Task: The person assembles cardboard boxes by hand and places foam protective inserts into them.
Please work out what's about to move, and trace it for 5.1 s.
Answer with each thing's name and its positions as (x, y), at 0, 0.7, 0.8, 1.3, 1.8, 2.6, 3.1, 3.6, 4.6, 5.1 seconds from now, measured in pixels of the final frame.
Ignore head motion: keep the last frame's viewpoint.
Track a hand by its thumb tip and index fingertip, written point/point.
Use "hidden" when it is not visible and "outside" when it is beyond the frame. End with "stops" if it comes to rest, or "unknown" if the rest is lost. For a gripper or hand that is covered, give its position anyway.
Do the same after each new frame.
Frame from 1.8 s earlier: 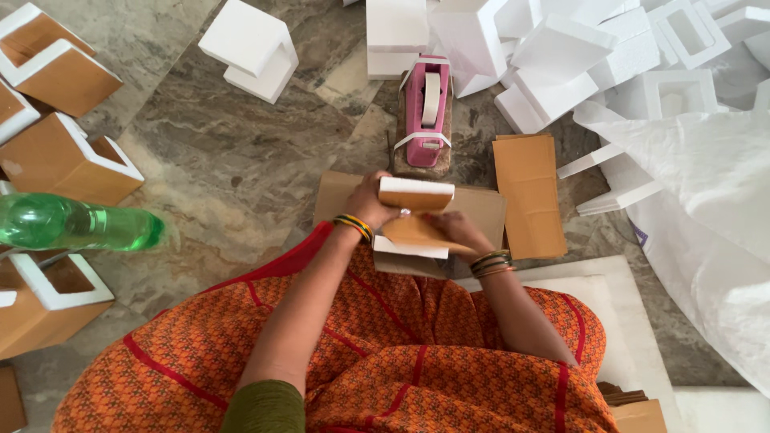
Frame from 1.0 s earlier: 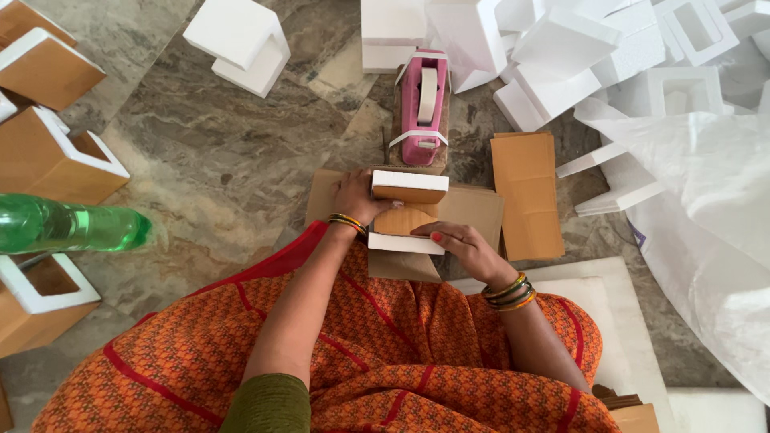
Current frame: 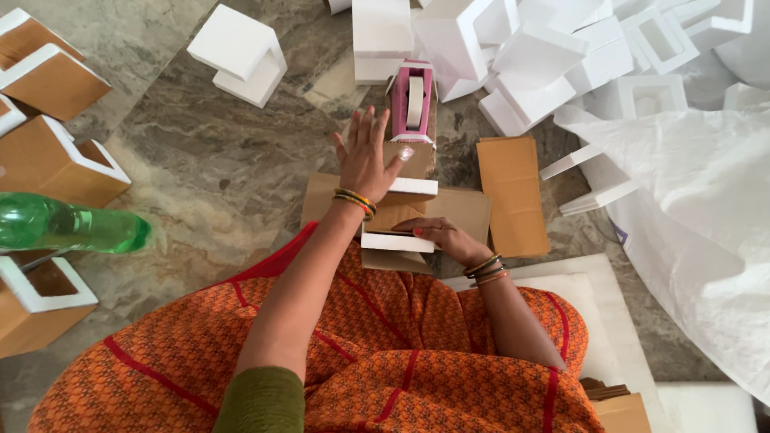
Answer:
brown cardboard wrapping strip: (395, 219) (399, 215) (401, 212) (400, 215) (400, 216) (402, 207) (404, 204) (404, 199) (400, 203) (401, 207)
left hand: (408, 156)/(383, 113) (391, 168)/(380, 173) (390, 164)/(379, 169) (389, 164)/(381, 168) (394, 164)/(393, 163) (414, 177)/(400, 147) (401, 193)/(394, 161) (391, 204)/(393, 159) (409, 190)/(394, 159) (401, 192)/(398, 170)
right hand: (414, 232)/(400, 230) (475, 183)/(466, 166) (435, 194)/(433, 183) (445, 194)/(427, 181) (444, 180)/(426, 165) (422, 186)/(422, 168) (432, 140)/(428, 138) (429, 178)/(428, 175) (435, 186)/(429, 185) (418, 150)/(415, 153)

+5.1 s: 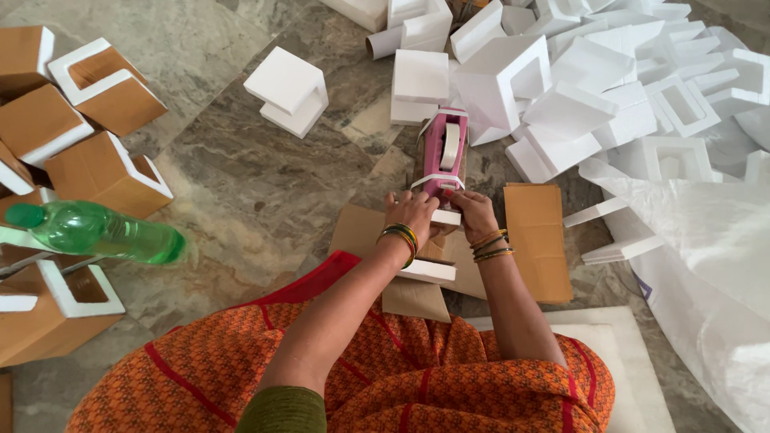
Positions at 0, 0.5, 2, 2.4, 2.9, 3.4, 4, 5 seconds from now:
white foam insert: (431, 244) (431, 245) (446, 262) (441, 256) (449, 256) stops
brown cardboard wrapping strip: (433, 245) (434, 246) (448, 266) (440, 259) (443, 259) (451, 253) (451, 254) (448, 260)
left hand: (435, 231)/(433, 210) (438, 232)/(433, 209) (441, 231)/(447, 218) (426, 245)/(419, 212) (426, 245)/(423, 226) (431, 175)/(419, 181) (442, 221)/(440, 221) (440, 245)/(431, 204)
right hand: (452, 191)/(448, 195) (455, 209)/(445, 207) (458, 246)/(465, 218) (459, 241)/(460, 219) (451, 239)/(454, 216) (456, 236)/(462, 218) stops

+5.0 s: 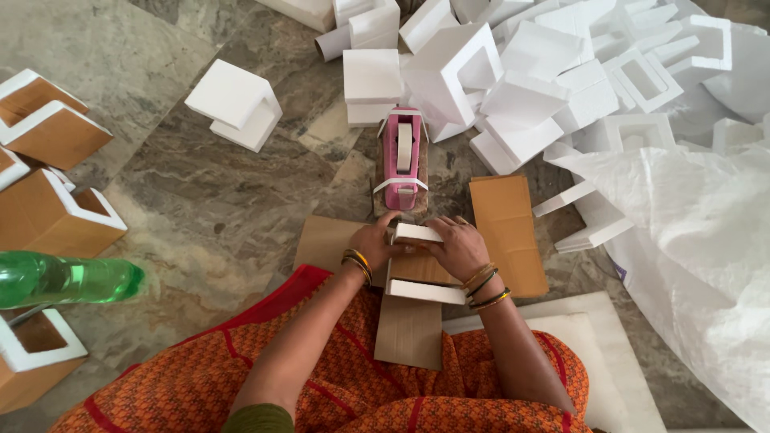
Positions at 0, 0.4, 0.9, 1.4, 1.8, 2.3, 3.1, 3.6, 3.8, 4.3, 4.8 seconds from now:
white foam insert: (423, 262) (429, 264) (427, 266) (426, 265) (427, 264) (410, 252) (433, 266) (419, 297) (425, 299) (418, 277) (412, 276)
brown cardboard wrapping strip: (417, 266) (422, 264) (420, 265) (419, 266) (422, 268) (406, 259) (414, 260) (413, 301) (419, 302) (411, 279) (410, 279)
left hand: (410, 250)/(399, 209) (414, 199)/(411, 208) (414, 224)/(408, 226) (386, 245)/(380, 221) (418, 252)/(415, 233) (410, 235)/(392, 217) (399, 306)/(409, 247) (396, 281)/(415, 255) (416, 290)/(421, 248) (401, 219)/(405, 223) (399, 225)/(398, 231)
right hand: (426, 243)/(428, 226) (427, 245)/(432, 231) (426, 245)/(431, 229) (425, 244)/(429, 227) (431, 244)/(431, 224) (446, 259)/(457, 220) (453, 261)/(448, 247) (432, 264)/(436, 228) (437, 253)/(426, 239) (424, 258)/(428, 237) (424, 254)/(438, 207)

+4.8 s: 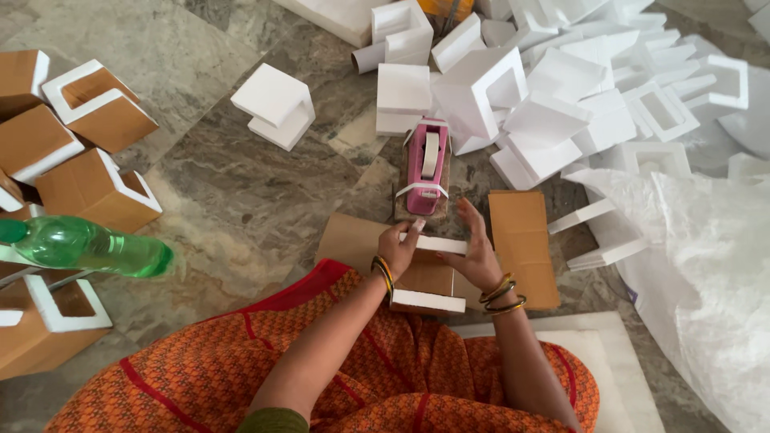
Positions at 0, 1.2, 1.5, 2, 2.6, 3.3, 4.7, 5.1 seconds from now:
white foam insert: (430, 273) (443, 260) (442, 260) (442, 265) (443, 260) (444, 269) (418, 241) (410, 245)
brown cardboard wrapping strip: (427, 275) (439, 262) (440, 265) (439, 270) (438, 262) (439, 271) (417, 247) (412, 252)
left hand: (420, 223)/(418, 229) (428, 227)/(426, 225) (429, 250)/(405, 213) (430, 254)/(422, 218) (425, 206)/(420, 212) (413, 233)/(410, 227) (417, 244)/(417, 208) (433, 235)/(411, 214)
right hand: (444, 252)/(461, 207) (443, 244)/(447, 223) (444, 244)/(447, 225) (445, 247)/(448, 226) (445, 245)/(450, 224) (447, 250)/(450, 228) (446, 238)/(445, 239) (435, 249)/(430, 245)

